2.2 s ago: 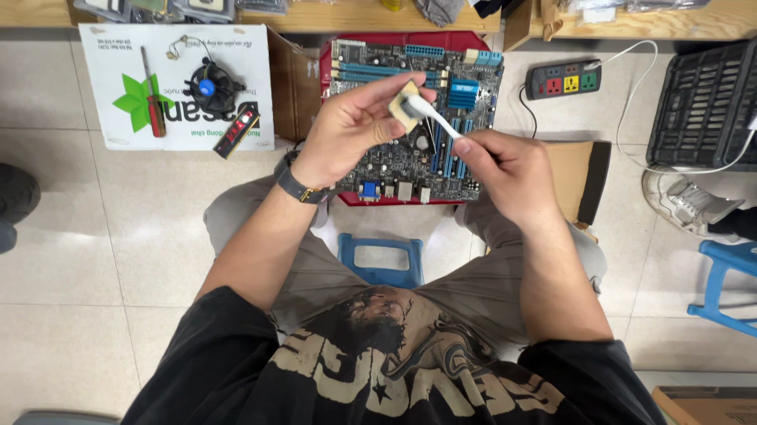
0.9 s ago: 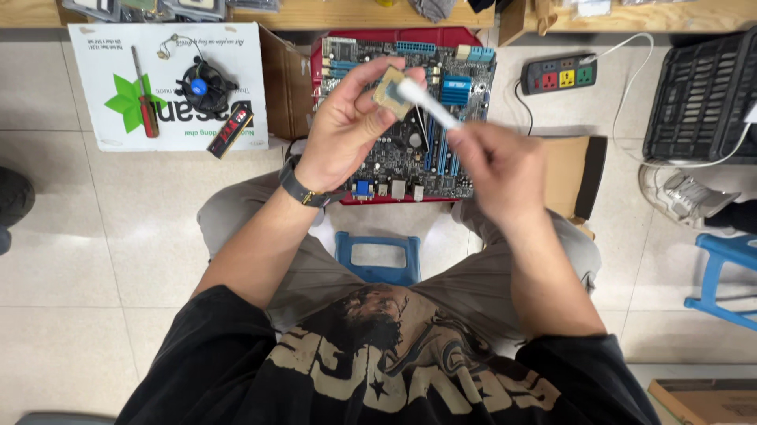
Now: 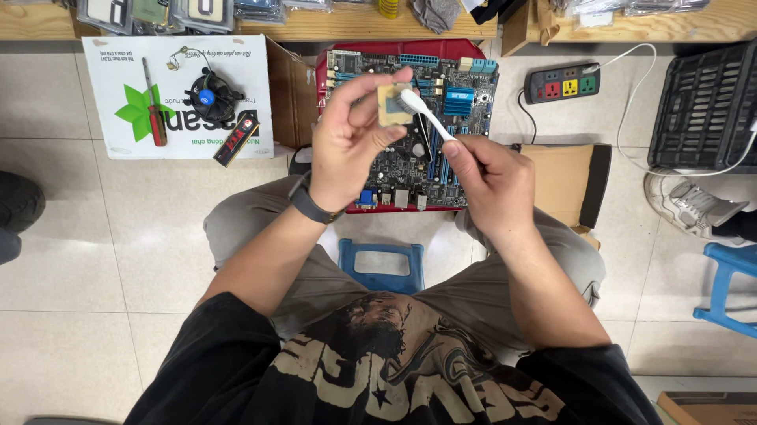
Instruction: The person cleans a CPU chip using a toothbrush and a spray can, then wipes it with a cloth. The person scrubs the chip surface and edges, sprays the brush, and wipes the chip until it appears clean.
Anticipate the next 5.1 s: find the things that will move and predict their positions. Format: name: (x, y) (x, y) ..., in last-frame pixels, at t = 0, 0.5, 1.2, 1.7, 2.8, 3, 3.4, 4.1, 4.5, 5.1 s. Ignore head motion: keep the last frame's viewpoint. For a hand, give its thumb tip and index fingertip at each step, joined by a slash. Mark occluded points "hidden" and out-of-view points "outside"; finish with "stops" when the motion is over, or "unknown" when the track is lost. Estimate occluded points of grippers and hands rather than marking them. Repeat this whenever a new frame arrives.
square CPU chip: (395, 104) (380, 101) (387, 100) (442, 148) (387, 99) stops
white toothbrush: (447, 138) (442, 137) (451, 126) (498, 108) (439, 128) (441, 129) (441, 138) (448, 121) (457, 119) (457, 123)
left hand: (401, 126)/(387, 80) (394, 126)/(366, 88) (404, 129)/(375, 91) (454, 181)/(443, 106) (401, 123)/(389, 77) (403, 125)/(393, 79) (398, 129)/(394, 80) (413, 122)/(395, 81) (406, 118)/(384, 78) (407, 123)/(388, 80)
right hand: (448, 147)/(447, 155) (440, 150)/(435, 152) (457, 141)/(433, 155) (459, 141)/(456, 141) (447, 151)/(441, 124) (448, 153)/(443, 126) (451, 160)/(443, 129) (459, 145)/(450, 118) (466, 142)/(456, 114) (461, 147)/(458, 118)

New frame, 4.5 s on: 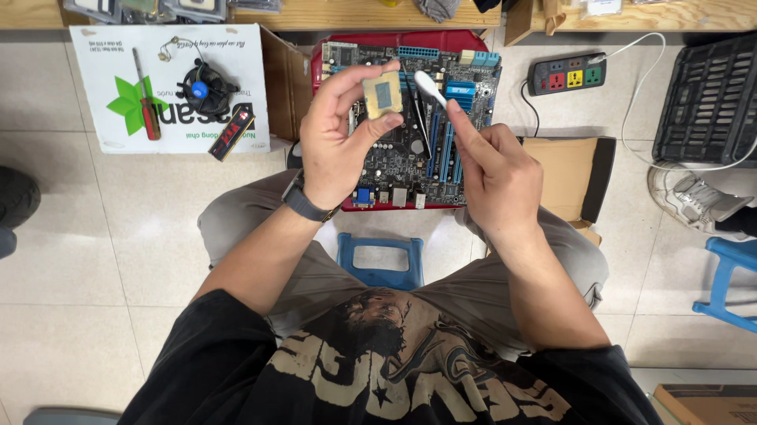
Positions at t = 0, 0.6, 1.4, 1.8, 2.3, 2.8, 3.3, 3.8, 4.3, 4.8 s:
square CPU chip: (382, 96) (387, 97) (408, 119) (413, 127) (408, 120) (391, 105) (396, 107) (394, 102) (387, 94) (393, 97)
white toothbrush: (455, 114) (455, 119) (445, 143) (457, 130) (458, 127) (447, 135) (461, 123) (458, 124) (460, 118) (443, 139)
left hand: (402, 114)/(378, 72) (403, 121)/(383, 75) (417, 146)/(417, 90) (419, 153)/(422, 99) (413, 146)/(417, 90) (400, 130)/(394, 81) (404, 131)/(399, 83) (407, 122)/(395, 80) (405, 117)/(390, 74) (413, 123)/(396, 81)
right hand: (465, 138)/(454, 110) (459, 144)/(456, 115) (459, 156)/(439, 135) (473, 155)/(445, 134) (472, 147)/(456, 126) (461, 152)/(453, 124) (470, 148)/(463, 118) (473, 145)/(467, 115) (468, 144)/(462, 114) (456, 161)/(446, 129)

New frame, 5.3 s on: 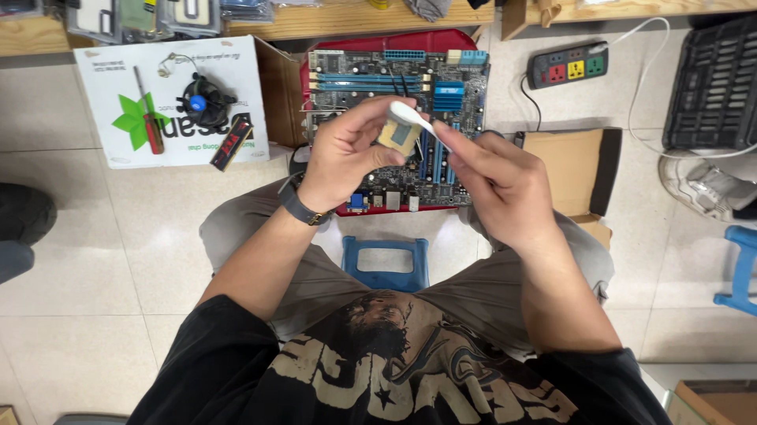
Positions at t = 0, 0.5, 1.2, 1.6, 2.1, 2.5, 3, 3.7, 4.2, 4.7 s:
square CPU chip: (400, 133) (392, 123) (381, 121) (372, 111) (391, 117) (384, 112) (400, 125) (396, 132) (386, 120) (376, 114)
white toothbrush: (445, 136) (447, 136) (440, 159) (448, 140) (429, 149) (457, 130) (434, 143) (436, 143) (439, 130) (433, 146)
left hand: (415, 159)/(415, 102) (401, 149)/(399, 95) (393, 140)/(384, 87) (387, 137)/(370, 88) (398, 148)/(395, 91) (387, 134)/(388, 78) (407, 152)/(413, 102) (404, 154)/(410, 106) (391, 149)/(398, 99) (383, 142)/(385, 89)
right hand: (454, 165)/(436, 140) (458, 160)/(439, 138) (450, 170)/(434, 146) (456, 165)/(444, 134) (441, 167)/(426, 141) (462, 153)/(453, 125) (448, 162)/(429, 138) (450, 170)/(424, 145) (454, 163)/(430, 139) (445, 167)/(432, 141)

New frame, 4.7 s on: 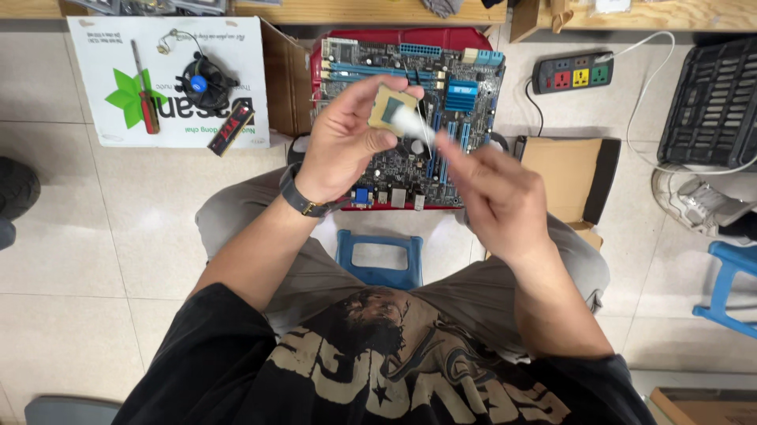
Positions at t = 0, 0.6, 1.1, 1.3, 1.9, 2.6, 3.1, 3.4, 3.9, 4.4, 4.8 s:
square CPU chip: (392, 111) (376, 108) (410, 121) (362, 89) (407, 121) (402, 111) (405, 107) (407, 104) (404, 109) (405, 111) (398, 107)
white toothbrush: (445, 146) (454, 144) (436, 144) (466, 127) (446, 133) (468, 121) (452, 124) (443, 140) (452, 122) (450, 124) (425, 149)
left hand: (397, 141)/(401, 86) (389, 139)/(387, 86) (416, 150)/(418, 94) (379, 116)/(374, 58) (422, 148)/(425, 91) (409, 135)/(414, 84) (385, 111)/(413, 74) (397, 127)/(415, 84) (394, 129)/(408, 84) stops
right hand: (455, 169)/(446, 142) (464, 166)/(451, 139) (450, 163)/(431, 140) (477, 149)/(459, 128) (458, 152)/(444, 129) (475, 142)/(471, 118) (465, 145)/(455, 120) (453, 153)/(445, 133) (453, 148)/(453, 120) (448, 153)/(450, 124) (436, 165)/(435, 137)

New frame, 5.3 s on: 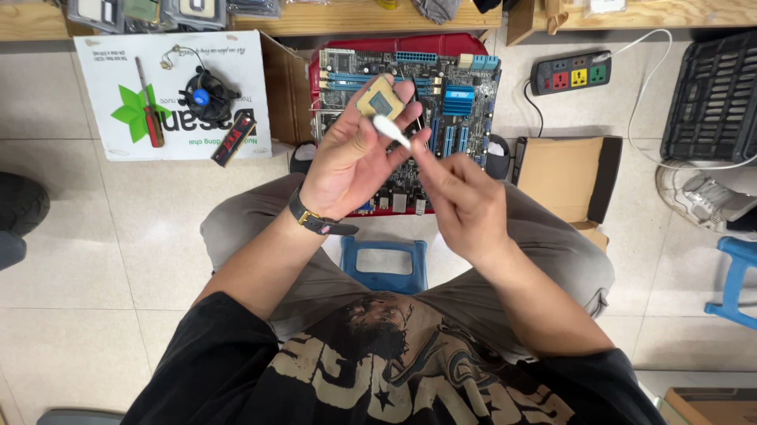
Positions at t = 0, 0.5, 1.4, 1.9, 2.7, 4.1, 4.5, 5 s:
square CPU chip: (380, 103) (381, 104) (363, 85) (365, 85) (363, 78) stops
white toothbrush: (418, 152) (446, 128) (490, 88) (457, 103) (433, 126) stops
left hand: (372, 128)/(387, 79) (369, 124)/(387, 78) (366, 103)/(370, 67) (369, 109)/(372, 66) (210, 128)/(241, 124) (371, 314)/(389, 291) (348, 315)/(366, 286) (408, 344)/(427, 324)
right hand: (430, 166)/(429, 142) (457, 149)/(454, 122) (493, 115)/(500, 80) (468, 133)/(469, 95) (437, 148)/(460, 110) (359, 312)/(355, 282) (362, 300)/(361, 285) (380, 294)/(376, 289)

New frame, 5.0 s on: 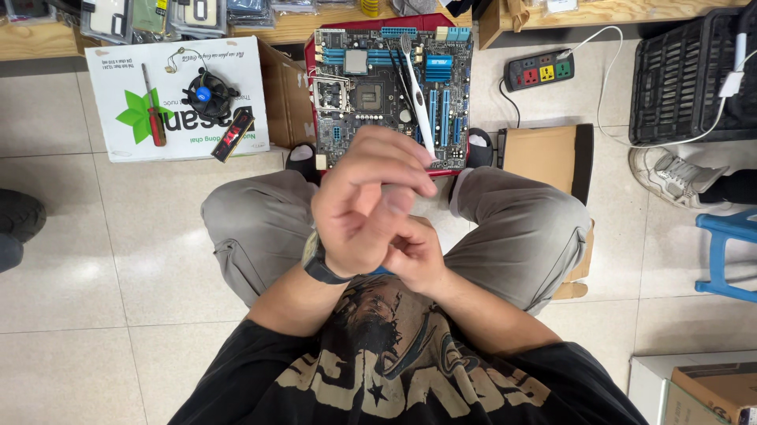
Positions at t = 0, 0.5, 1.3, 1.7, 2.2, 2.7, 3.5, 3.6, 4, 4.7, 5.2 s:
square CPU chip: (356, 61) (356, 61) (356, 61) (356, 61) (356, 61) (356, 61) (356, 61) (356, 61) (356, 48) (357, 17) (364, 53)
grey cloth: (413, 5) (413, 5) (413, 5) outside outside (394, 142) (393, 156) (399, 152) (489, 117) (496, 48) (453, 61)
left hand: (408, 191)/(423, 177) (388, 142)/(402, 132) (262, 90)/(259, 82) (286, 78)/(286, 73) (347, 74)/(336, 47) (398, 132)/(376, 142) (378, 141)/(389, 145) (390, 156)/(410, 128) (384, 74)/(385, 58) (353, 4)/(341, 20) (341, 6)/(392, 44)
right hand: (380, 245)/(377, 241) (380, 258)/(385, 225) outside (420, 32)/(413, 22) outside (413, 133)/(406, 104) (416, 176)/(438, 93) (396, 189)/(418, 105) (512, 81)/(479, 71) (510, 19)/(498, 6) (458, 30)/(455, 29)

